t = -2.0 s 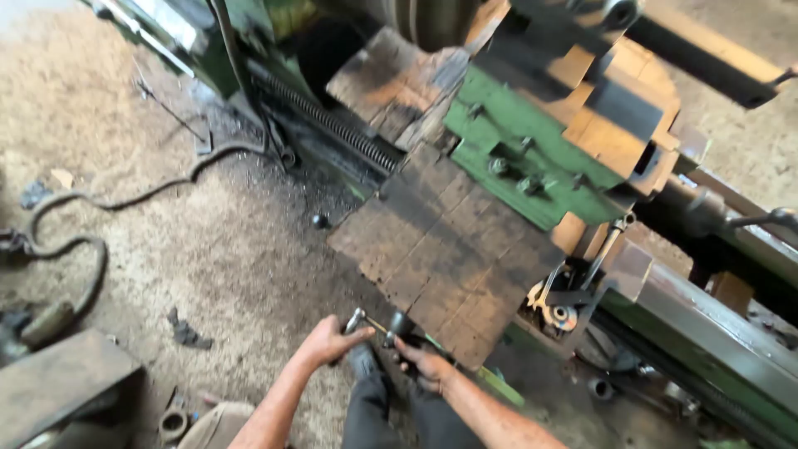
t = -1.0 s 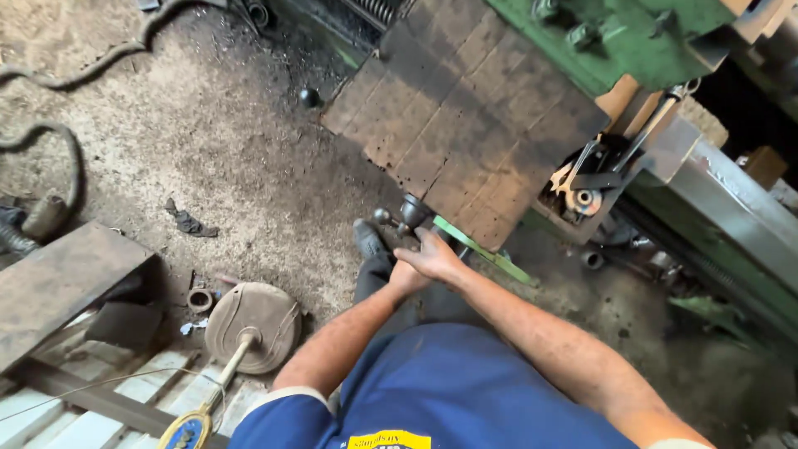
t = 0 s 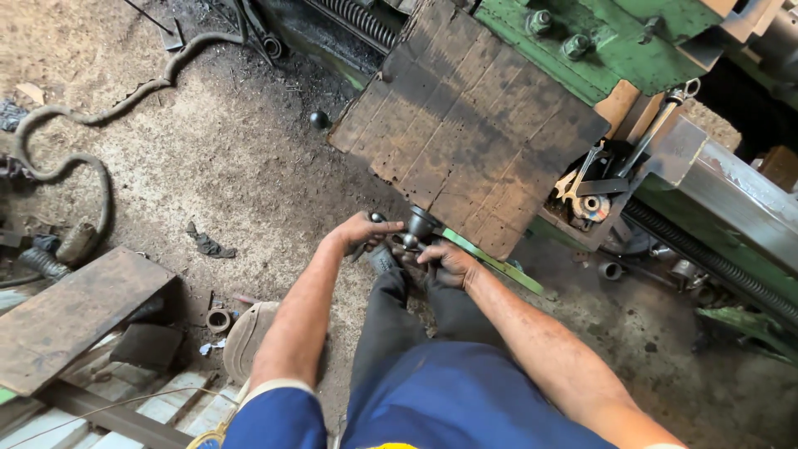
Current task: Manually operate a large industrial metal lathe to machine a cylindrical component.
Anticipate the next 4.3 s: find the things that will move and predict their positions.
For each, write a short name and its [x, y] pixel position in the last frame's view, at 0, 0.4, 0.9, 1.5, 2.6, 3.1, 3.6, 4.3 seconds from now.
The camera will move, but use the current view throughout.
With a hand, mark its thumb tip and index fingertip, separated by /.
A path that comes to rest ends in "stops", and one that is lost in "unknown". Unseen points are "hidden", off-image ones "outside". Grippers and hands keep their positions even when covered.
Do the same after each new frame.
left hand: [400, 228]/[385, 238] [412, 231]/[385, 234] [429, 244]/[434, 262] [434, 264]/[429, 257] [389, 223]/[380, 231] [401, 233]/[376, 233] [413, 240]/[393, 245] [428, 246]/[432, 262]
right hand: [420, 260]/[406, 242] [419, 244]/[413, 238] [408, 234]/[399, 241] [405, 250]/[408, 253] [416, 254]/[408, 241] [412, 238]/[408, 239] [405, 226]/[403, 228] [426, 236]/[424, 254]

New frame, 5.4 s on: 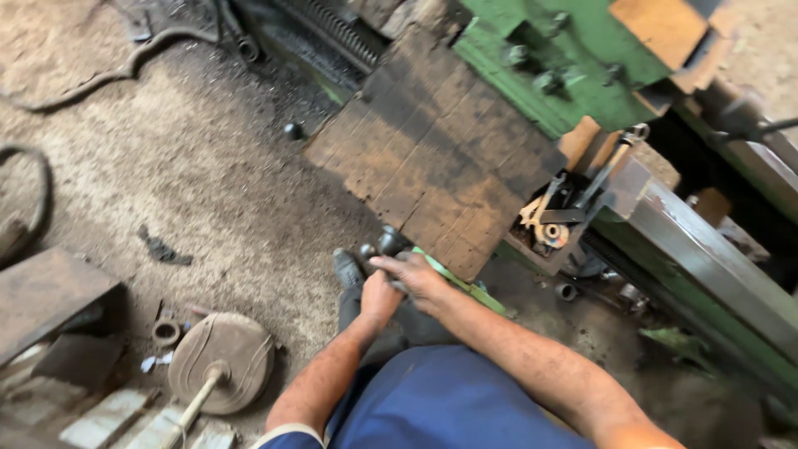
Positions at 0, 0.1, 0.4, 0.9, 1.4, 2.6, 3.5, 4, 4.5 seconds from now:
left hand: [402, 279]/[395, 275] [397, 278]/[392, 277] [380, 264]/[378, 244] [365, 241]/[368, 238] [389, 260]/[372, 259] [361, 253]/[354, 246] [416, 282]/[409, 301] [407, 282]/[401, 273] [374, 274]/[369, 247]
right hand: [377, 261]/[383, 267] [375, 258]/[382, 265] [370, 254]/[375, 255] [395, 274]/[390, 269] [396, 254]/[391, 253] [394, 267]/[389, 267] [391, 260]/[380, 268] [380, 259]/[382, 271] [377, 271]/[378, 270]

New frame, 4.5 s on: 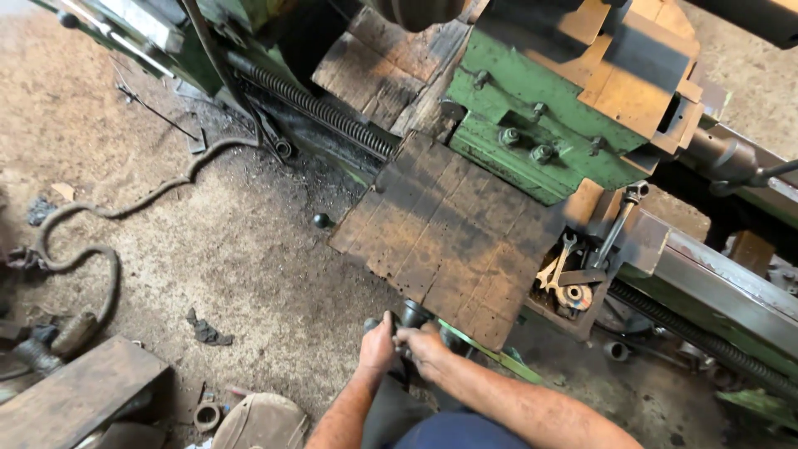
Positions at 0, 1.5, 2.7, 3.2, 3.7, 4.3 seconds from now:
left hand: [396, 338]/[389, 312] [428, 349]/[430, 364] [386, 323]/[367, 316] [390, 332]/[373, 333] [430, 364]/[432, 375] [420, 355]/[412, 333]
right hand: [395, 336]/[397, 335] [404, 334]/[398, 336] [404, 347]/[402, 338] [417, 310]/[412, 318] [412, 348]/[408, 346] [411, 353]/[411, 340]

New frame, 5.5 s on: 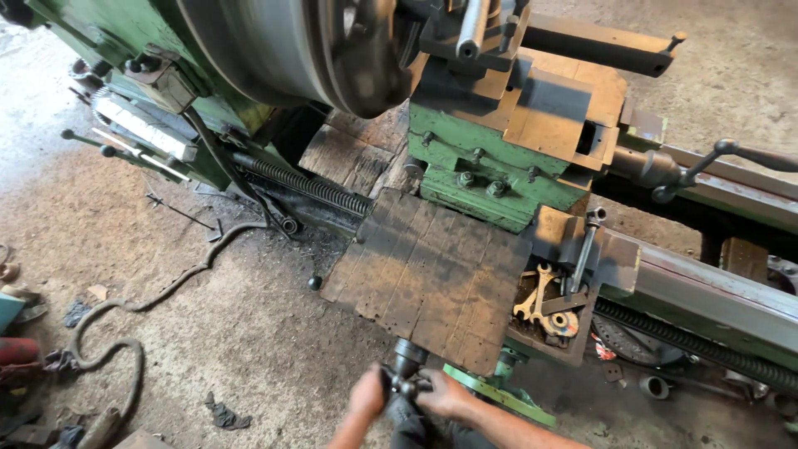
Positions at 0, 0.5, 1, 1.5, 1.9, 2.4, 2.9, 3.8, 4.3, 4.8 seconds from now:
small steel ball crank handle: [404, 385] [387, 378] [401, 399] [389, 392] [391, 392] [389, 390] hidden hidden hidden hidden
steel crank with long tapered grip: [706, 162] [706, 162] [728, 185] [707, 170] [709, 172] [717, 182] [695, 189] [704, 187] [689, 197] [691, 199]
left hand: [382, 378]/[378, 369] [418, 404]/[421, 406] [381, 378]/[380, 374] [387, 386]/[379, 372] [389, 388]/[379, 365] [387, 386]/[380, 367] [552, 308]/[576, 263] [631, 199]/[630, 197] [636, 197]/[636, 198] [637, 196]/[637, 196]
right hand: [417, 399]/[409, 386] [422, 397]/[405, 383] [738, 175]/[745, 182] [679, 189]/[719, 178] [681, 187]/[719, 180] [691, 192]/[721, 189] [652, 197]/[676, 189] [673, 197]/[686, 194] [715, 165]/[722, 166] [762, 118]/[755, 140]

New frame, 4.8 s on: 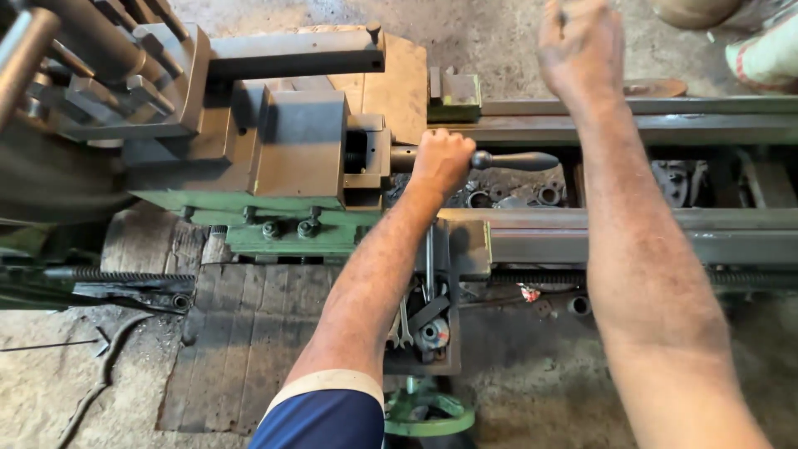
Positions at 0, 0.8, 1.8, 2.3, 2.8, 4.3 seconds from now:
small steel ball crank handle: hidden hidden [300, 411] [330, 423] [275, 437] [281, 444]
steel crank with long tapered grip: [484, 160] [475, 163] hidden hidden hidden [449, 159]
left hand: [459, 155]/[460, 154] [456, 157]/[458, 155] [317, 422]/[276, 410] [327, 439]/[315, 429] [265, 442]/[258, 422] outside/[324, 433]
right hand: [521, 44]/[529, 66] [490, 105]/[503, 122] outside outside outside outside

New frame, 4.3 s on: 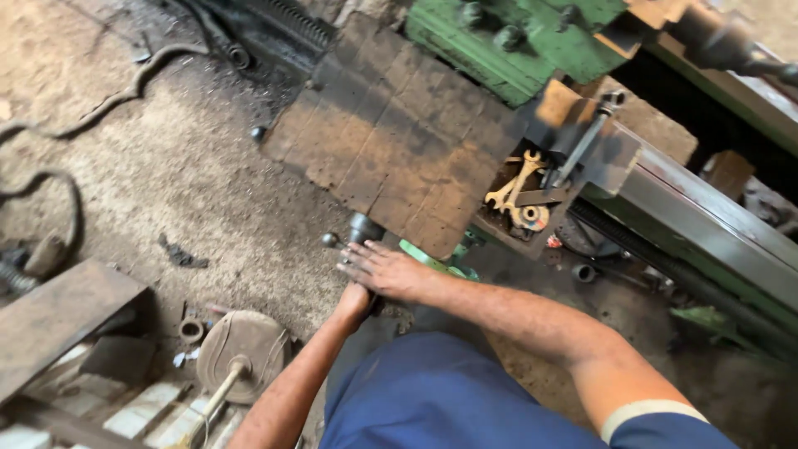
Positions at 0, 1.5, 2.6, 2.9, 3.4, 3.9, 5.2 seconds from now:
left hand: [374, 272]/[374, 263] [338, 274]/[349, 263] [359, 257]/[361, 256] [359, 259]/[355, 241] [373, 264]/[372, 265] [380, 263]/[378, 266] [368, 262]/[385, 280]
right hand: [370, 280]/[342, 263] [375, 280]/[357, 257] [372, 277]/[361, 267] [381, 273]/[375, 268] [369, 266]/[365, 259] [365, 264]/[322, 234] [374, 272]/[349, 254]

